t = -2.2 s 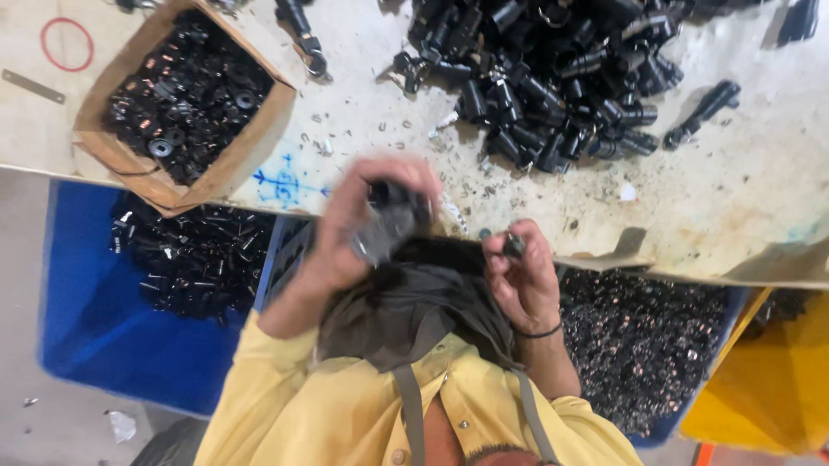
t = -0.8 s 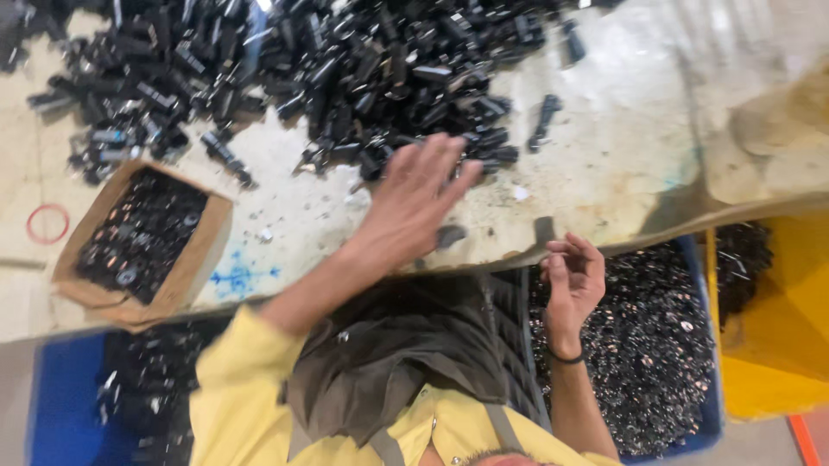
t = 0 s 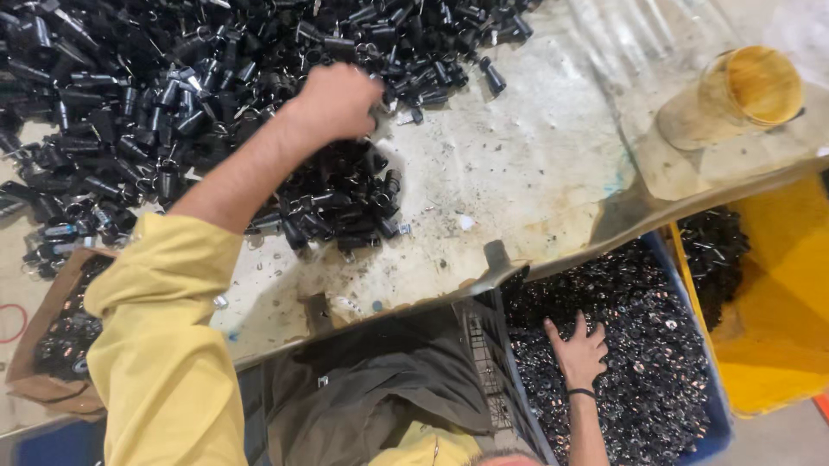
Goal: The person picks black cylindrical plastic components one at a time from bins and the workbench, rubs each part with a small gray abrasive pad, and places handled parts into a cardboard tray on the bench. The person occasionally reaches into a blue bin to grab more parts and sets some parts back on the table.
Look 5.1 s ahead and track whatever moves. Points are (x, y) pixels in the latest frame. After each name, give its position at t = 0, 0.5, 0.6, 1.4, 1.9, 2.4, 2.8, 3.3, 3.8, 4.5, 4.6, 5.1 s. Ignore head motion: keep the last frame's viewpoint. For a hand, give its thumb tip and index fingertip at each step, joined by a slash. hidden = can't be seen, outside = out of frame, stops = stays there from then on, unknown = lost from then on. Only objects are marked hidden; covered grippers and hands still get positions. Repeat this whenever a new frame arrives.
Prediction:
black cylindrical lock housing: hidden hidden hidden (338, 100) (286, 124) (375, 327) (375, 341) (369, 338) (369, 342) hidden hidden hidden
handful of small black contact discs: hidden hidden (575, 328) (619, 338) (599, 321) (473, 321) (411, 348) (403, 343) (402, 320) (400, 289) (397, 292) (441, 300)
left hand: (373, 115)/(378, 87) (391, 34)/outside (386, 45)/outside (339, 112)/(367, 62) (302, 144)/(299, 106) (392, 333)/(383, 307) (386, 352)/(383, 289) (380, 346)/(378, 285) (369, 376)/(385, 293) (252, 402)/(239, 346) (299, 372)/(293, 333) (306, 401)/(324, 392)
right hand: (539, 309)/(582, 297) (543, 312)/(578, 301) (544, 313)/(577, 305) (644, 309)/(629, 293) (624, 296)/(613, 275) (485, 297)/(479, 292) (390, 344)/(384, 335) (380, 340)/(379, 330) (379, 353)/(377, 342) (402, 258)/(390, 264) (403, 260)/(391, 266) (461, 272)/(441, 261)

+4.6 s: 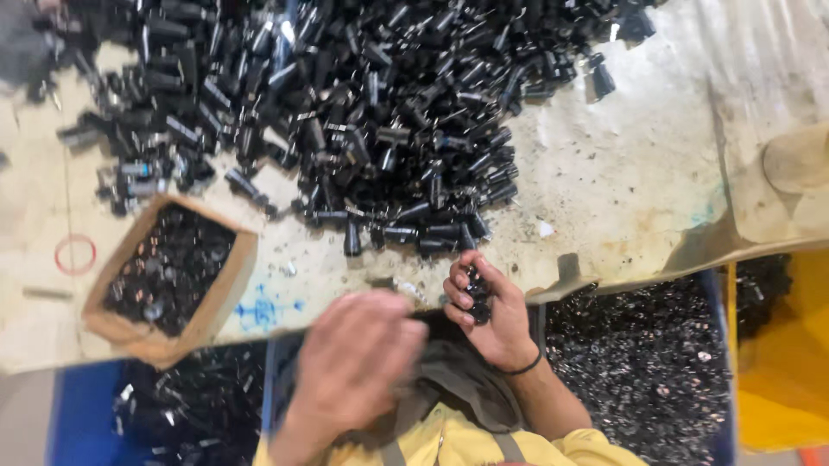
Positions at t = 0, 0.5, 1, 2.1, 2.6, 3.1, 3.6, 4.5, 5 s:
black cylindrical lock housing: hidden hidden hidden hidden hidden hidden (397, 299) (434, 355) hidden
handful of small black contact discs: (477, 294) (514, 307) (505, 312) (504, 309) (505, 320) (504, 324) (489, 342) (478, 308) (472, 291)
left hand: (388, 366)/(395, 331) (465, 437)/(481, 428) (451, 422)/(470, 412) (449, 410)/(479, 401) (450, 419)/(474, 403) (421, 267)/(432, 221) (439, 321)/(430, 293) (432, 376)/(450, 292) (267, 382)/(226, 367)
right hand: (488, 263)/(474, 267) (541, 284)/(521, 269) (526, 292)/(504, 272) (519, 290)/(504, 275) (520, 303)/(508, 290) (519, 311)/(510, 304) (500, 344)/(505, 332) (443, 353)/(438, 346) (464, 264)/(438, 252)

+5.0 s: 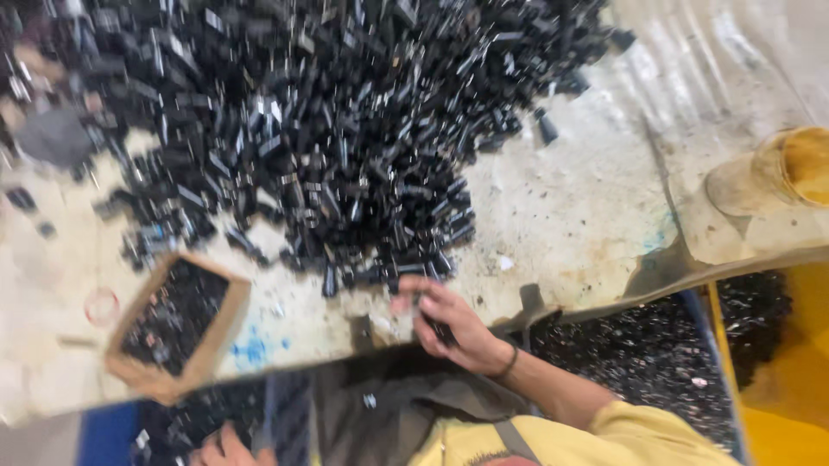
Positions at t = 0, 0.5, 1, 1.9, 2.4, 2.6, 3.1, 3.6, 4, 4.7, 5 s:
black cylindrical lock housing: hidden (331, 287) (301, 308) (370, 389) hidden hidden hidden hidden hidden hidden hidden
black cylindrical lock housing: hidden hidden hidden hidden hidden hidden (333, 281) (325, 345) (374, 383) hidden hidden
handful of small black contact discs: (438, 326) (453, 343) (429, 365) (440, 352) (445, 345) (425, 354) (451, 357) (411, 360) (432, 348) (468, 330) (412, 356)
left hand: (264, 422)/(225, 408) (330, 299)/(325, 266) (307, 305)/(307, 301) (386, 390)/(384, 329) (250, 450)/(227, 416) (291, 342)/(288, 304) (319, 295)/(329, 262) (323, 375)/(335, 343) (391, 381)/(385, 328) (267, 426)/(251, 375) (374, 313)/(370, 270)
right hand: (428, 301)/(406, 292) (462, 319)/(442, 303) (443, 346)/(423, 335) (378, 395)/(373, 389) (447, 320)/(431, 312) (432, 340)/(410, 327) (456, 332)/(438, 317) (422, 358)/(423, 349) (390, 388)/(387, 379) (460, 311)/(451, 307) (421, 342)/(396, 338)

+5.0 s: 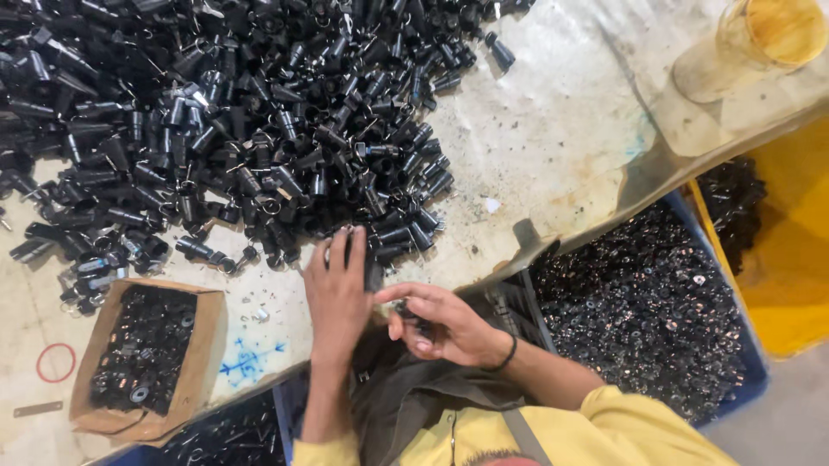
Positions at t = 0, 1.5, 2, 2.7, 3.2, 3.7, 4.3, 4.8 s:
cardboard tray of small parts: (148, 357) (148, 357) (148, 357) (148, 357) (125, 350) (134, 348) stops
black cylindrical lock housing: (352, 251) (387, 348) (396, 367) hidden hidden hidden hidden hidden
black cylindrical lock housing: (196, 249) (196, 249) (196, 249) (209, 257) (218, 263) (375, 345) (385, 373) (382, 397)
handful of small black contact discs: (414, 318) hidden hidden (429, 307) (437, 321) (408, 337) hidden hidden
left hand: (363, 287)/(347, 242) (403, 353)/(382, 290) (408, 380)/(398, 301) (230, 297)/(206, 255) (226, 271)/(211, 258) (393, 344)/(377, 317) (395, 396)/(388, 308) (395, 419)/(384, 326)
right hand: (420, 301)/(393, 305) (407, 346)/(398, 340) (405, 368)/(397, 364) (443, 297)/(417, 301) (444, 308)/(429, 309) (414, 339)/(413, 327) (397, 375)/(389, 369) (396, 395)/(385, 387)

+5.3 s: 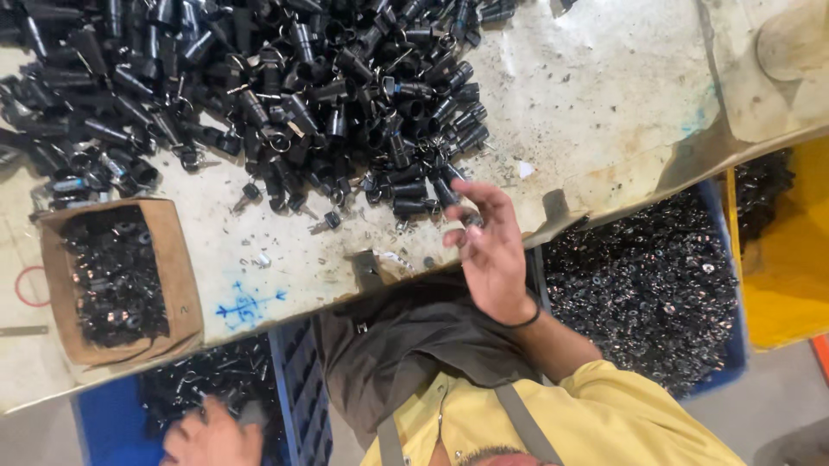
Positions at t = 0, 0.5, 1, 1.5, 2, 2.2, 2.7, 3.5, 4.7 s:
black cylindrical lock housing: hidden hidden hidden (256, 215) (364, 294) (389, 318) (393, 324) hidden hidden
handful of small black contact discs: (471, 221) (454, 276) (424, 291) (426, 301) (419, 297) hidden hidden hidden hidden
handful of small black contact discs: hidden hidden hidden hidden hidden hidden hidden (638, 268) (703, 267)
left hand: (263, 392)/(213, 358) (312, 234)/(311, 194) (300, 217)/(286, 181) (272, 234)/(253, 202) (391, 293)/(376, 269) (408, 311)/(393, 261) (383, 350)/(388, 274) (344, 172)/(296, 114) (301, 154)/(274, 127)
right hand: (464, 229)/(457, 207) (474, 273)/(444, 258) (441, 281)/(426, 277) (441, 291)/(433, 291) (436, 300)/(439, 285) (415, 320)/(410, 315) (412, 340)/(397, 329) (611, 244)/(650, 234) (739, 236)/(713, 224)

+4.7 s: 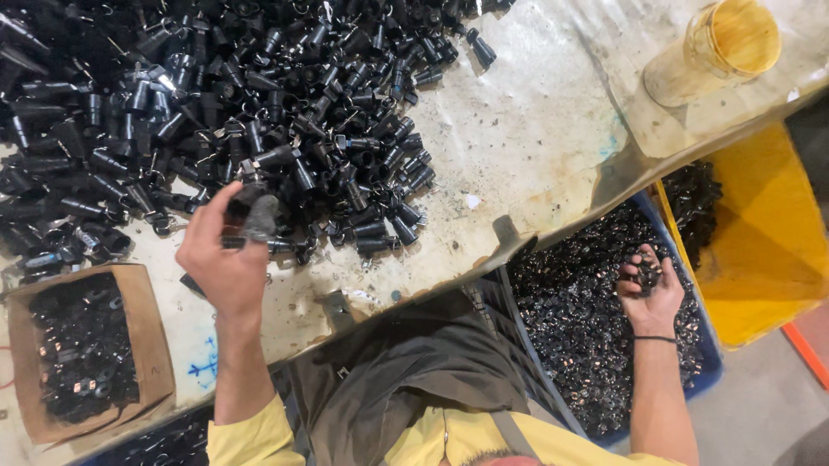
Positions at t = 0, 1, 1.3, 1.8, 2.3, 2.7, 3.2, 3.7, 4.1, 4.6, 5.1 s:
black cylindrical lock housing: (242, 205) (253, 234) (382, 320) (391, 323) (388, 338) (393, 337) (390, 343) (388, 357) (383, 371) (388, 356) (398, 357)
handful of small black contact discs: (646, 273) (577, 278) (456, 298) (432, 316) (435, 335) (440, 331) (433, 332) hidden hidden hidden hidden
left hand: (264, 209)/(237, 188) (277, 224)/(277, 219) (407, 320)/(396, 296) (408, 322)/(397, 297) (406, 337)/(392, 285) (412, 340)/(397, 288) (408, 343)/(391, 290) (399, 375)/(397, 289) (389, 405)/(388, 303) (401, 385)/(380, 294) (400, 389)/(400, 287)
right hand: (669, 241)/(645, 233) (587, 253)/(575, 253) (462, 273)/(451, 271) (427, 289)/(420, 288) (397, 342)/(397, 332) (410, 335)/(411, 327) (404, 340)/(404, 332) (409, 353)/(391, 350) (403, 373)/(385, 365) (404, 358)/(391, 351) (418, 357)/(403, 349)

